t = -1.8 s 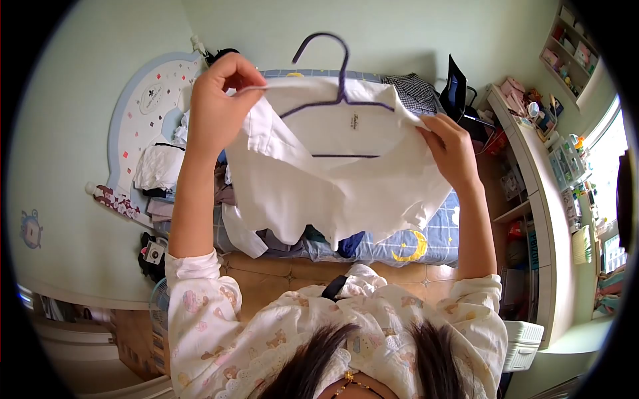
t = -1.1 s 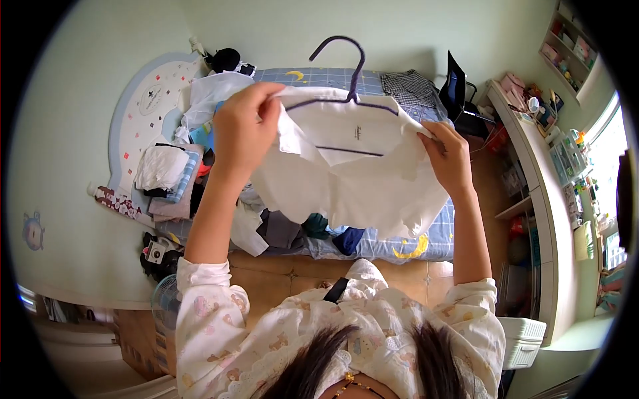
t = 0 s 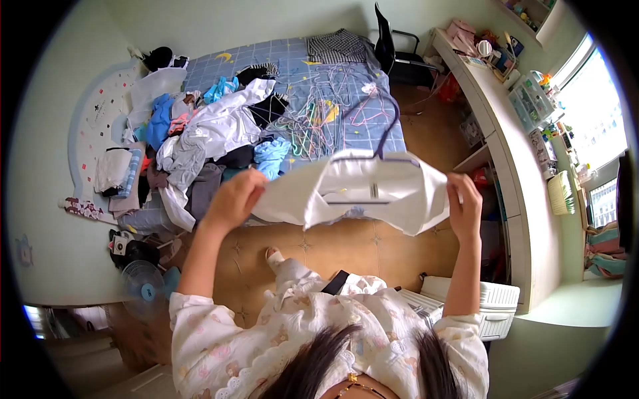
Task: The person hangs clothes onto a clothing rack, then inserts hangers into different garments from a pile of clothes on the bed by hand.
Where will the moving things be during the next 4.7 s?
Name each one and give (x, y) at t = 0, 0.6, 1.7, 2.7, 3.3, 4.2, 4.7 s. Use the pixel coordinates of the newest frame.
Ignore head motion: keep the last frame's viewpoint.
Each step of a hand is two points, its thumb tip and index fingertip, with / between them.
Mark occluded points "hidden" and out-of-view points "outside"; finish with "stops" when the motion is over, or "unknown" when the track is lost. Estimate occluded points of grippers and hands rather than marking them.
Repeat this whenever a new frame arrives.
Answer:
white long-sleeved button shirt: (354, 198) (369, 204) (353, 164) stops
purple hanger: (378, 157) (389, 121) hidden hidden hidden hidden hidden
grey long-sleeved T-shirt: (185, 162) (185, 162) (185, 162) (185, 162) (197, 154) (204, 155) (196, 172)
left hand: (263, 188)/(261, 183) (311, 152)/(316, 151) (255, 187)/(252, 171) (184, 166)/(180, 159) (194, 170)/(195, 169) (218, 171)/(213, 164) (183, 154)/(185, 155)
right hand: (451, 185)/(449, 179) (435, 141)/(434, 138) (344, 167)/(341, 163) (228, 161)/(227, 163) (211, 147)/(214, 152) (212, 156)/(208, 155) (210, 148)/(207, 142)

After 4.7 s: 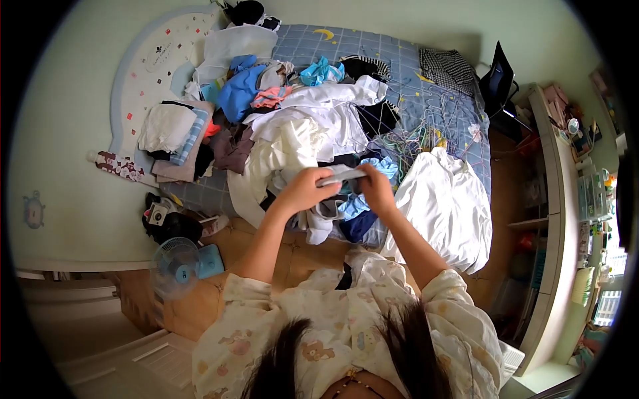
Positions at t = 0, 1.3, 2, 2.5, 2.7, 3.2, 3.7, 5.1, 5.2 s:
grey long-sleeved T-shirt: (324, 198) (354, 170) (356, 170) (355, 165) (351, 179) (344, 237) (321, 307) (357, 361) (360, 333)
purple hanger: hidden hidden (375, 130) (392, 141) (401, 165) (375, 207) (384, 251) (305, 229) (297, 210)
left hand: (337, 187)/(334, 186) (312, 116)/(313, 107) (311, 146)/(309, 145) (316, 127)/(310, 129) (316, 134)/(310, 135) (340, 198)/(337, 191) (351, 298)/(322, 273) (260, 278)/(231, 275) (263, 285)/(237, 281)
right hand: (361, 181)/(357, 170) (403, 158)/(400, 154) (400, 153)/(402, 135) (429, 167)/(419, 166) (448, 195)/(431, 190) (407, 261)/(393, 248) (455, 307)/(394, 310) (496, 330)/(502, 335) (495, 380)/(524, 377)

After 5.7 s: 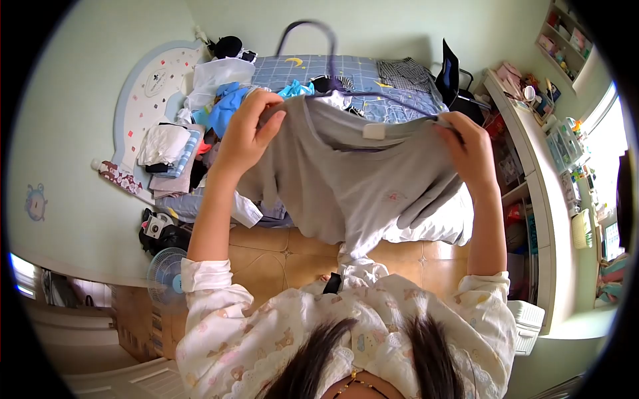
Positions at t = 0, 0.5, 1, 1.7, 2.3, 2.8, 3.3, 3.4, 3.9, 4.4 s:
grey long-sleeved T-shirt: (344, 180) (341, 163) (373, 190) (369, 186) (442, 220) (426, 184) (410, 183) stops
purple hanger: (334, 93) (402, 79) (389, 130) (406, 100) (499, 188) (431, 135) (417, 137) stops
left hand: (287, 109)/(276, 104) (243, 102)/(245, 94) (325, 130)/(316, 128) (302, 116)/(300, 112) (404, 156)/(419, 147) (406, 127)/(408, 121) (367, 148)/(366, 135) (351, 151)/(348, 138) (279, 173)/(278, 162) (276, 154)/(274, 154)
right hand: (442, 128)/(444, 120) (472, 136)/(472, 136) (459, 135)/(455, 126) (474, 142)/(475, 137) (528, 187)/(528, 180) (457, 136)/(459, 130) (413, 158)/(412, 153) (404, 159)/(401, 157) (347, 167)/(344, 168) (299, 161)/(301, 153)

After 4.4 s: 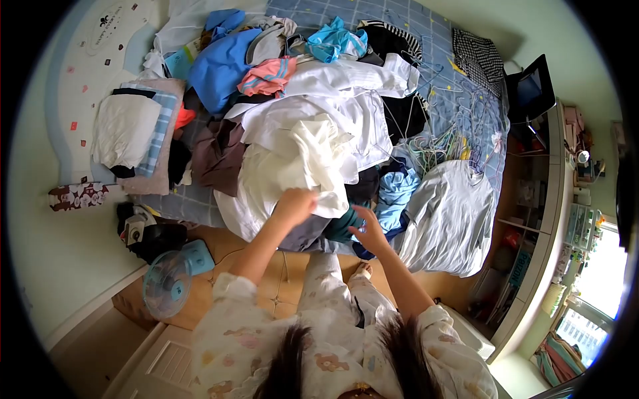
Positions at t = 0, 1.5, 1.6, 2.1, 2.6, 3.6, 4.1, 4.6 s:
ivory sleeveless blouse: (318, 165) (437, 162) (400, 167) (351, 186) (353, 174) (359, 176) (409, 200) (443, 302)
silver metal hanger: hidden hidden hidden hidden hidden (417, 175) (401, 196) (413, 243)
left hand: (315, 204)/(311, 203) (251, 243)/(257, 235) (267, 249)/(266, 245) (293, 279)/(297, 268) (313, 163)/(303, 153) (305, 135)/(314, 138) (380, 175)/(375, 159) (413, 306)/(431, 303)
right hand: (350, 229)/(354, 210) (511, 202)/(513, 193) (472, 220)/(471, 213) (400, 250)/(396, 247) (402, 174)/(412, 161) (439, 185)/(430, 182) (429, 207)/(414, 204) (450, 256)/(435, 244)

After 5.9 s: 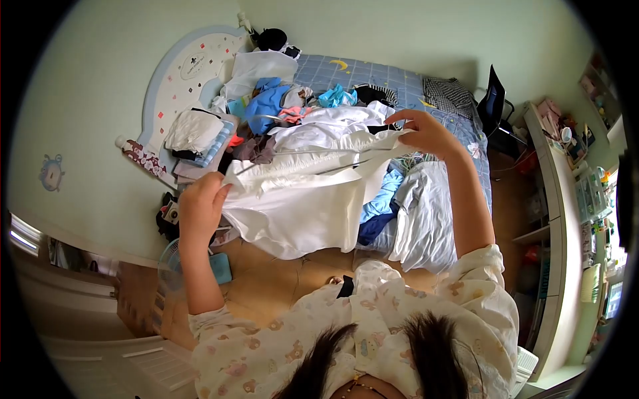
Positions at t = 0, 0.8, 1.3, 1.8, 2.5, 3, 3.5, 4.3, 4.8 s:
ivory sleeveless blouse: (305, 199) (336, 176) (356, 182) (388, 173) (453, 235) (467, 208) (444, 203) stops
silver metal hanger: (315, 160) (338, 88) (374, 108) (442, 92) (483, 233) (487, 166) (452, 157) hidden hidden
large white garment with black trim: (334, 125) (334, 125) (334, 125) (334, 125) (334, 125) (334, 125) (334, 125) (334, 125) (319, 133)
left hand: (228, 185)/(218, 181) (260, 134)/(254, 128) (262, 122)/(258, 117) (289, 123)/(288, 118) (429, 210)/(438, 205) (455, 165)/(457, 165) (419, 170)/(425, 158) (309, 186)/(305, 174) (289, 175)/(289, 176)
right hand: (406, 141)/(390, 124) (419, 123)/(416, 110) (445, 141)/(444, 134) (478, 149)/(479, 144) (515, 244)/(518, 236) (502, 176)/(503, 177) (467, 174)/(472, 170) (358, 172)/(361, 170) (312, 151)/(312, 151)

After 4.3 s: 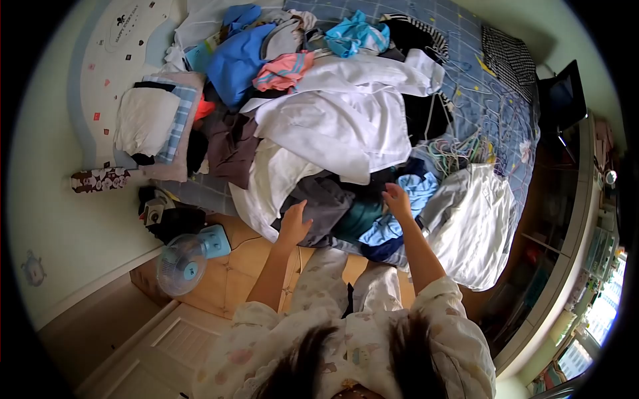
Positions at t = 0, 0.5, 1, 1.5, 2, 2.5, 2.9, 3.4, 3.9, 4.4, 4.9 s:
large white garment with black trim: (339, 118) (329, 114) (343, 159) (357, 174) (358, 251) stops
brown top: (232, 148) (232, 148) (259, 165) (253, 147) (345, 81) (441, 122) (561, 124) (533, 222) (487, 115) (327, 215) (346, 173)
left hand: (311, 220)/(304, 200) (281, 205)/(281, 197) (281, 173)/(292, 169) (238, 161)/(242, 155) (264, 116)/(268, 86) (235, 16)/(228, 24) unknown
right hand: (382, 193)/(386, 185) (315, 160)/(315, 158) (392, 284)/(386, 273) (433, 273)/(433, 265) (413, 171)/(417, 152) unknown

